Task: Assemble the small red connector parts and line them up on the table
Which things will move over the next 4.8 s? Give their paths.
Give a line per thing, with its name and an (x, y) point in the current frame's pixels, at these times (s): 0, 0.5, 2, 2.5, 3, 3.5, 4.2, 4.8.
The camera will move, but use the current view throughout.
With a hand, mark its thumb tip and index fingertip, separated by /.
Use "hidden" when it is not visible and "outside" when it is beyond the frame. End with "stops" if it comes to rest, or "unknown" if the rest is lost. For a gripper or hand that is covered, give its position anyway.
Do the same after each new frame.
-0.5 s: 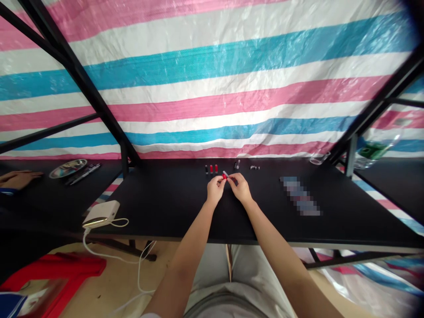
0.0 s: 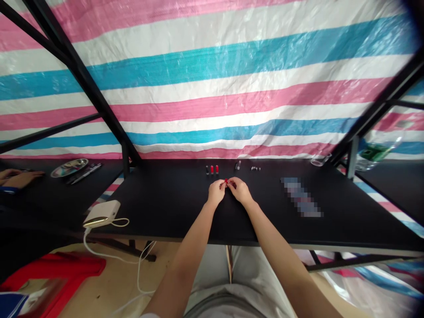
small red connector: (227, 181) (233, 177) (235, 168) stops
small red connector: (217, 170) (217, 170) (217, 170) (217, 170) (217, 170) (218, 168) (228, 178) (223, 177)
left hand: (225, 184)/(228, 183) (225, 185)/(228, 179) (225, 185)/(228, 181) (225, 185)/(228, 181) (221, 182)/(218, 168) (220, 171)/(222, 169) (225, 175)/(225, 177) (225, 176)/(225, 177)
right hand: (229, 184)/(228, 183) (232, 179)/(232, 179) (238, 172)/(239, 171) (240, 173)/(242, 172) (236, 177)/(234, 177) (236, 178)/(234, 178) (234, 177)/(233, 182) (230, 180)/(230, 176)

